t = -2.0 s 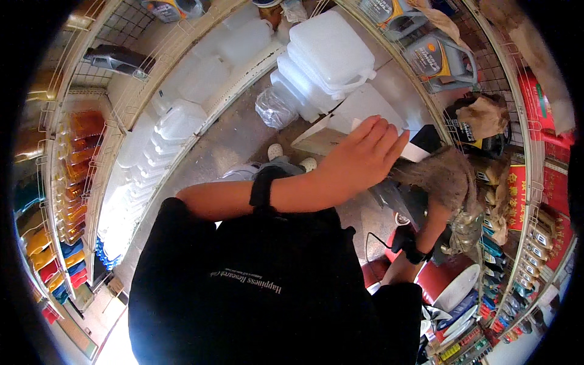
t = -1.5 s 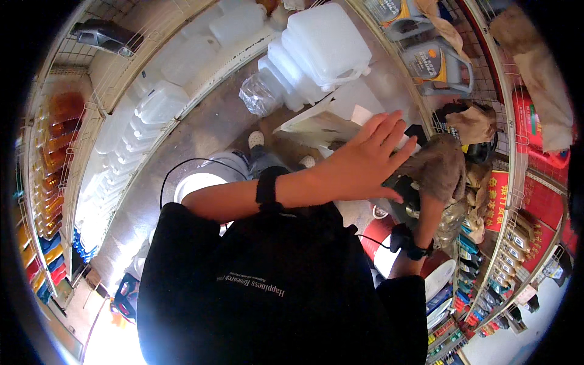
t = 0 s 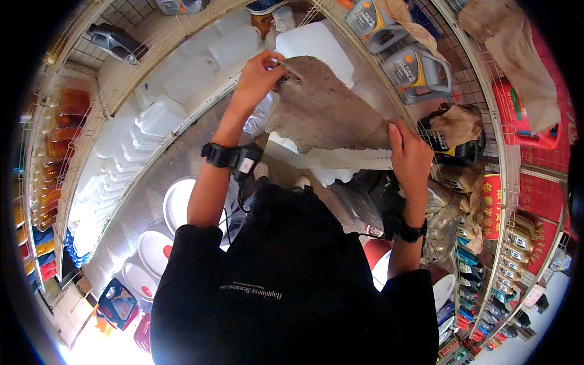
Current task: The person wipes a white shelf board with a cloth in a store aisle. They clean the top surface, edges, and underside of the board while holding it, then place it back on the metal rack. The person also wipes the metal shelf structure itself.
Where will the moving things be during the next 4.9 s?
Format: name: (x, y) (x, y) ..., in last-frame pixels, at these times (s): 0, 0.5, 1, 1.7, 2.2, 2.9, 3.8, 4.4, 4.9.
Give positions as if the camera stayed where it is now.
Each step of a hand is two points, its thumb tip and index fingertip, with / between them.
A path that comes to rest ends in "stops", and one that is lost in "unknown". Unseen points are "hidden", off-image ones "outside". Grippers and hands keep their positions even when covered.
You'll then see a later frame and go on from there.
brown cleaning cloth: (321, 109) (323, 117) (321, 122) (328, 128) (324, 130) (336, 135) (336, 131) (290, 108) (186, 67)
white shelf board: (333, 157) (336, 160) (336, 166) (339, 167) (330, 167) (340, 167) (343, 167) (340, 156) (331, 139)
left hand: (281, 71)/(278, 59) (286, 79)/(297, 68) (278, 86)/(274, 86) (290, 68)/(297, 91) (290, 68)/(307, 89) (305, 82)/(296, 104) (310, 147)/(281, 151) (273, 81)/(266, 74) (121, 46)/(142, 27)
right hand: (391, 128)/(392, 129) (394, 137)/(397, 136) (392, 145)/(394, 142) (393, 142)/(395, 143) (393, 147)/(393, 150) (395, 151)/(395, 152) (412, 140)/(398, 140) (404, 135)/(396, 135) (403, 132)/(398, 134)

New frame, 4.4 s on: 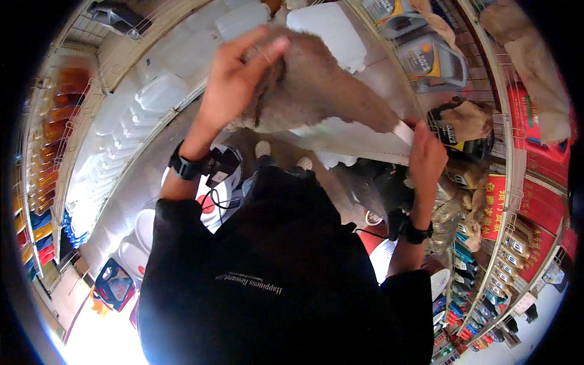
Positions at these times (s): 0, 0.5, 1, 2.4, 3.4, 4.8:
brown cleaning cloth: (306, 84) (191, 35) (277, 91) (264, 124) (281, 115) (291, 103)
white shelf board: (351, 139) (343, 120) (346, 123) (342, 149) (335, 182) (333, 166)
left hand: (289, 53)/(281, 45) (120, 14)/outside (270, 74)/(276, 58) (294, 104)/(303, 97) (269, 106)/(283, 86) (269, 127)/(293, 81)
right hand: (420, 123)/(411, 122) (419, 121)/(412, 122) (419, 127)/(411, 126) (422, 159)/(408, 157) (398, 196)/(390, 185) (412, 176)/(401, 167)

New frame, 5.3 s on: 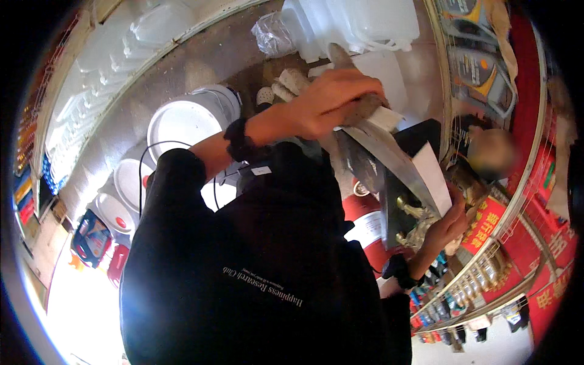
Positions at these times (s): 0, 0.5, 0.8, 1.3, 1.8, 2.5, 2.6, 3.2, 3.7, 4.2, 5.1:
brown cleaning cloth: (358, 106) (350, 97) (353, 91) (342, 75) (365, 67) (385, 64) (350, 69) (370, 78) (367, 62) (447, 105) (440, 124)
white shelf board: (397, 160) (427, 168) (417, 154) (400, 128) (405, 127) (409, 131) (409, 131) (403, 141) (405, 138) (422, 149) (440, 170)
left hand: (356, 109)/(382, 94) (422, 127)/(436, 115) (396, 117)/(401, 112) (342, 72)/(346, 73) (358, 82)/(374, 64) (379, 59)/(393, 48) (353, 51)/(365, 51) (365, 38)/(392, 54) (361, 22)/(382, 30) (407, 137)/(438, 107) (402, 161)/(426, 137)
right hand: (462, 200)/(449, 184) (481, 199)/(470, 186) (478, 209)/(481, 199) (484, 184)/(473, 168) (483, 175)/(467, 161) (470, 173)/(458, 167) (469, 172)/(458, 168) (462, 177)/(453, 173) (466, 177)/(454, 169) (465, 166)/(457, 163) (463, 166)/(452, 167)

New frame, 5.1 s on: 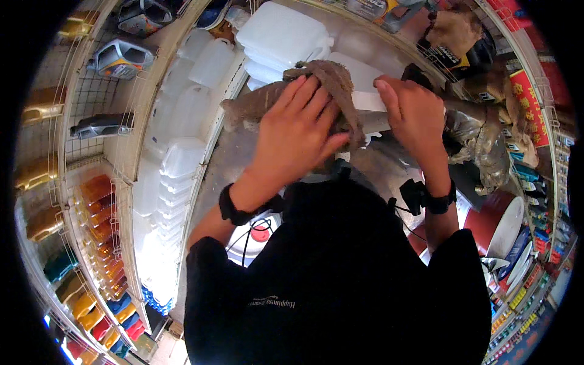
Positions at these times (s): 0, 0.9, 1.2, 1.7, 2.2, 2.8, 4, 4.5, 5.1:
brown cleaning cloth: (321, 88) (221, 80) (167, 147) (307, 67) (328, 67) (383, 83) (353, 83) (340, 76) (358, 93)
white shelf board: (367, 111) (331, 114) (332, 107) (384, 104) (378, 105) (367, 107) (391, 91) (404, 84) (376, 116)
left hand: (327, 138)/(320, 107) (229, 154)/(223, 133) (231, 166)/(212, 137) (349, 102)/(314, 53) (362, 103)/(344, 62) (398, 85)/(391, 52) (359, 58)/(335, 64) (381, 80)/(362, 56) (380, 102)/(367, 75)
right hand: (373, 88)/(383, 97) (381, 86)/(385, 90) (413, 58)/(388, 53) (458, 89)/(440, 76) (398, 108)/(388, 95) (386, 103)/(376, 88) (402, 114)/(402, 108) (367, 116)/(372, 121) (428, 91)/(424, 87)

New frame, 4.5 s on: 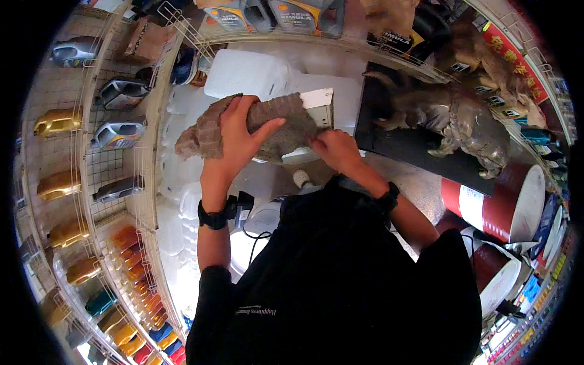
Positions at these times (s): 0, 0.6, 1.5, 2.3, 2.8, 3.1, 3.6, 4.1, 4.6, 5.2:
brown cleaning cloth: (260, 123) (263, 143) (269, 144) (273, 135) (261, 132) (258, 125) (263, 121) (253, 120) (273, 126) (293, 127)
white shelf board: (312, 111) (284, 159) (285, 165) (277, 166) (283, 166) (307, 124) (314, 121) (319, 120) (322, 126) (299, 107)
left hand: (282, 121)/(259, 105) (283, 144)/(265, 123) (288, 139)/(272, 130) (275, 114)/(265, 105) (264, 118)/(253, 108) (262, 112)/(246, 102) (256, 105)/(239, 96) (262, 107)/(244, 92) (260, 115)/(245, 96) (262, 121)/(247, 104)
right hand: (309, 145)/(321, 146) (336, 109)/(336, 103) (344, 99)/(342, 95) (345, 134)/(355, 125) (325, 123)/(333, 118) (286, 186)/(276, 178) (316, 159)/(322, 167) (267, 146)/(267, 151) (284, 148)/(278, 148) (322, 136)/(338, 118)

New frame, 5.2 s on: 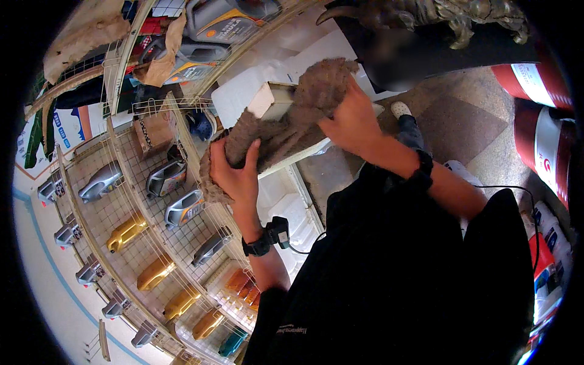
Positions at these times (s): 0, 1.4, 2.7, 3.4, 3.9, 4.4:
brown cleaning cloth: (283, 128) (275, 128) (295, 148) (298, 142) (292, 111) (291, 107)
white shelf board: (278, 105) (282, 100) (289, 129) (284, 126) (316, 137) (335, 118)
left hand: (255, 141)/(232, 138) (250, 132)/(229, 136) (264, 165)/(239, 169) (265, 162)/(241, 164) (273, 123)/(238, 105) (271, 97)/(239, 92)
right hand: (315, 115)/(315, 88) (323, 131)/(333, 117) (348, 154)/(334, 121) (345, 153)/(324, 118) (321, 139)/(310, 96) (328, 129)/(326, 98)

